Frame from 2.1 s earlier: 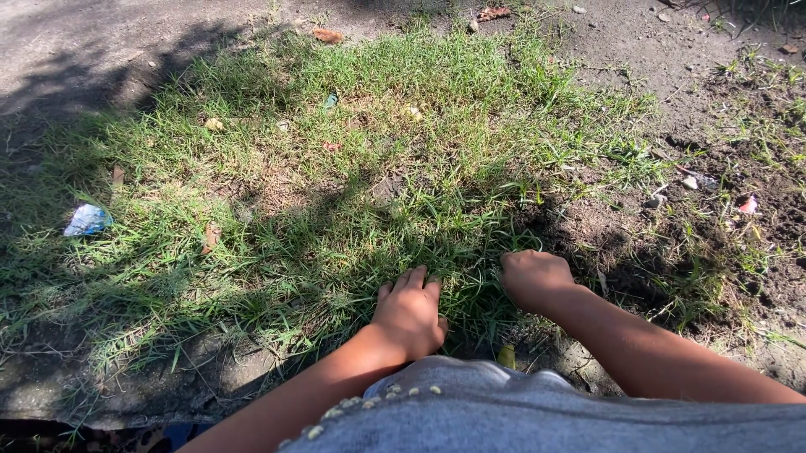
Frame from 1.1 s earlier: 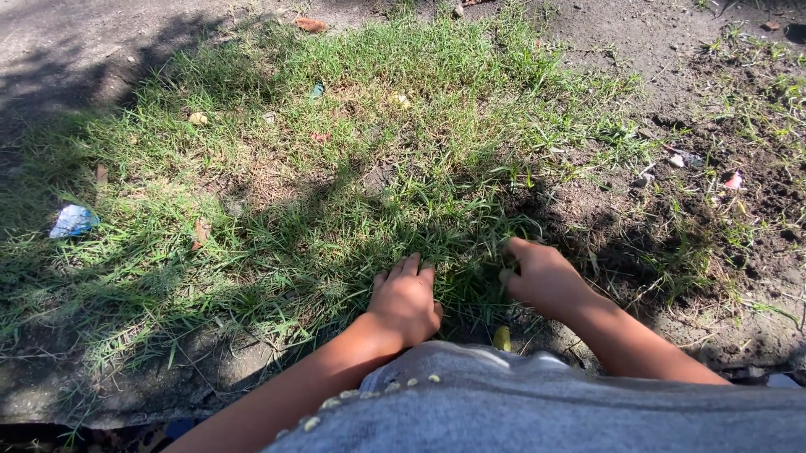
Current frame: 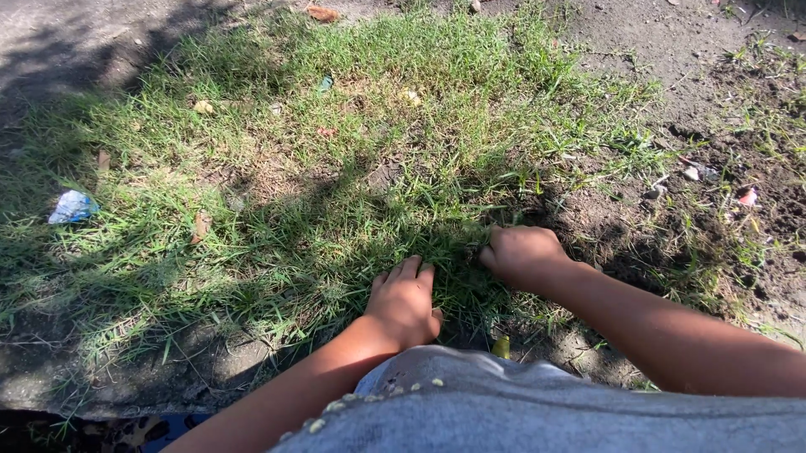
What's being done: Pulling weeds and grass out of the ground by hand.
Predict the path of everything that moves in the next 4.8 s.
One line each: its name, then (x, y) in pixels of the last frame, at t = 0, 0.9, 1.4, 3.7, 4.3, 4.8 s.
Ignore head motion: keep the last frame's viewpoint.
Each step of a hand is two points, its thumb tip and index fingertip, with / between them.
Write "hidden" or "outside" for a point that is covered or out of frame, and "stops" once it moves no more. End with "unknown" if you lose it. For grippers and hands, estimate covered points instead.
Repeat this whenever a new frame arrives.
grass clump with soil on roots: (479, 242) (566, 242) (502, 243) hidden (734, 267) (734, 267)
right hand: (486, 254)/(506, 253) (563, 256)/(578, 255) (519, 247)/(519, 228) unknown

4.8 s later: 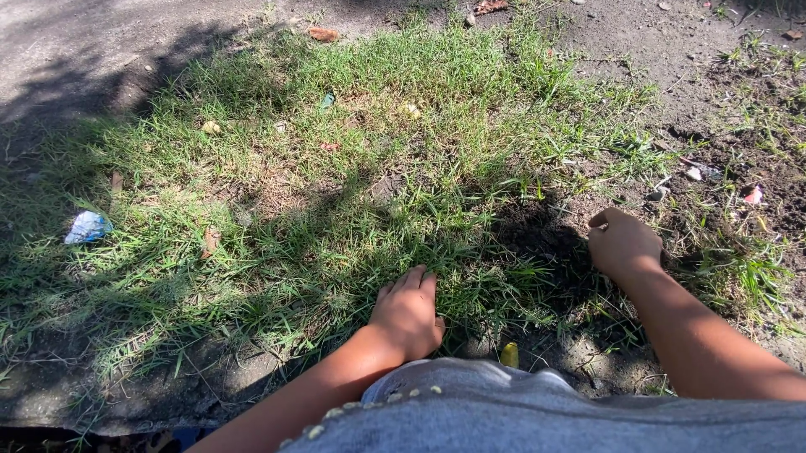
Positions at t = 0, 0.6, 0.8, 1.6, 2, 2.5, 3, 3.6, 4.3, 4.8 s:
small sprig of green grass: hidden hidden hidden (522, 187) (528, 183) (522, 187) (534, 169) (739, 197) hidden hidden
right hand: (591, 233)/(597, 231) (543, 203)/(547, 197) (577, 155)/(584, 159) (522, 197)/(534, 175) (521, 183)/(531, 181) (516, 189)/(525, 181) (525, 167)/(538, 183) (703, 191)/(703, 198) (588, 188)/(573, 180) (591, 188)/(598, 195)

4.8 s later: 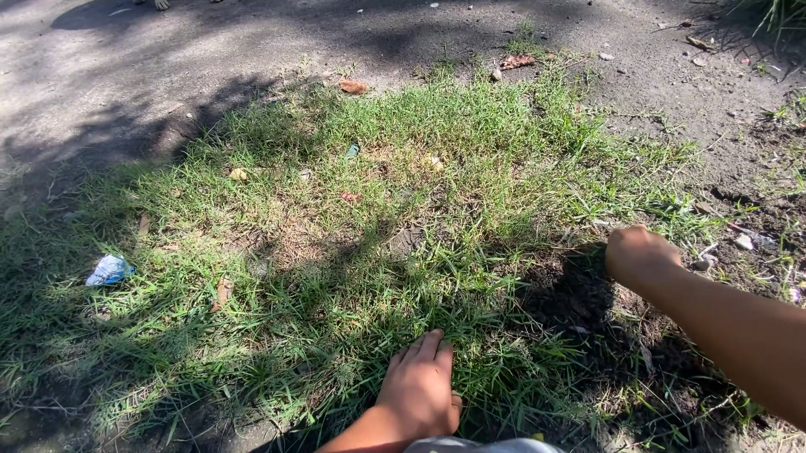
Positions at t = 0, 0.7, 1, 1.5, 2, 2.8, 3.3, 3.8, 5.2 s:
thin tuft of dry grass: (607, 234) (609, 239) (643, 266) (771, 334) hidden hidden hidden hidden hidden
left hand: (452, 401)/(444, 342) (449, 398)/(440, 339) (453, 400)/(442, 341) (448, 402)/(440, 344) (451, 401)/(439, 340) (445, 390)/(437, 336) (445, 385)/(437, 337) (446, 395)/(433, 333) (451, 366)/(437, 328)
right hand: (619, 248)/(627, 255) (616, 236)/(633, 258) (655, 259)/(661, 276) (788, 365)/(791, 342) (752, 272)/(750, 266) unknown

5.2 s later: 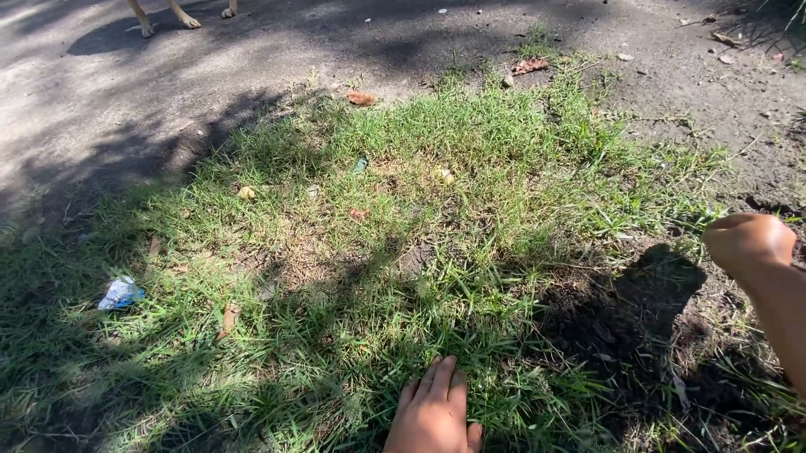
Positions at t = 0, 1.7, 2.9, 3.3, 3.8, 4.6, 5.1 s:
leafy green weed tuft: hidden (638, 207) (633, 215) (607, 221) (631, 222) (619, 217) (635, 235)
left hand: (471, 419)/(454, 372) (493, 428)/(455, 381) (492, 439)/(456, 378) (493, 433)/(459, 378) (491, 427)/(455, 379) (482, 433)/(457, 375) (485, 441)/(456, 378)
right hand: (718, 235)/(713, 238) (672, 191)/(692, 212) (634, 212)/(645, 229) (601, 220)/(619, 233) (629, 227)/(643, 240) (617, 223)/(639, 239) (649, 224)/(669, 242)

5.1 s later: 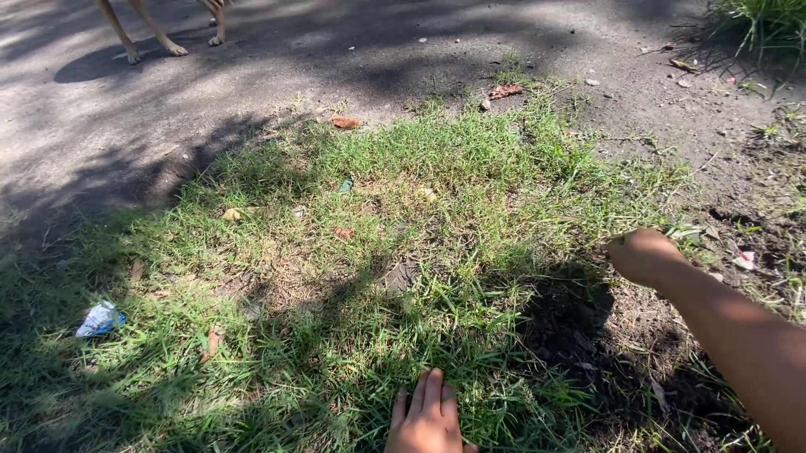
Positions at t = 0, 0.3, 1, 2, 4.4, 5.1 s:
leafy green weed tuft: (613, 242) (706, 253) hidden hidden hidden hidden
left hand: (472, 442)/(444, 381) (471, 449)/(444, 385) (469, 448)/(442, 380) (448, 411)/(440, 386) outside/(436, 384) (459, 440)/(437, 377)
right hand: (625, 231)/(645, 247) (716, 256)/(715, 276) (644, 263)/(642, 243) (596, 255)/(614, 263) outside (684, 262)/(674, 239)

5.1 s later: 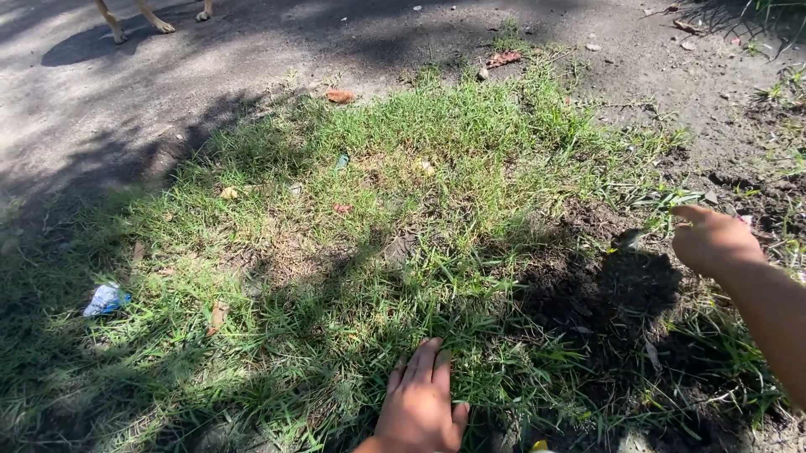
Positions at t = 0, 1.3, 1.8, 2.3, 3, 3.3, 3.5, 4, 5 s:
left hand: (461, 407)/(439, 349) (449, 379)/(439, 355) (458, 401)/(439, 353) (459, 403)/(440, 352) (439, 377)/(437, 359) (440, 381)/(438, 364) (439, 383)/(440, 366) (443, 384)/(437, 358) (437, 372)/(436, 361)

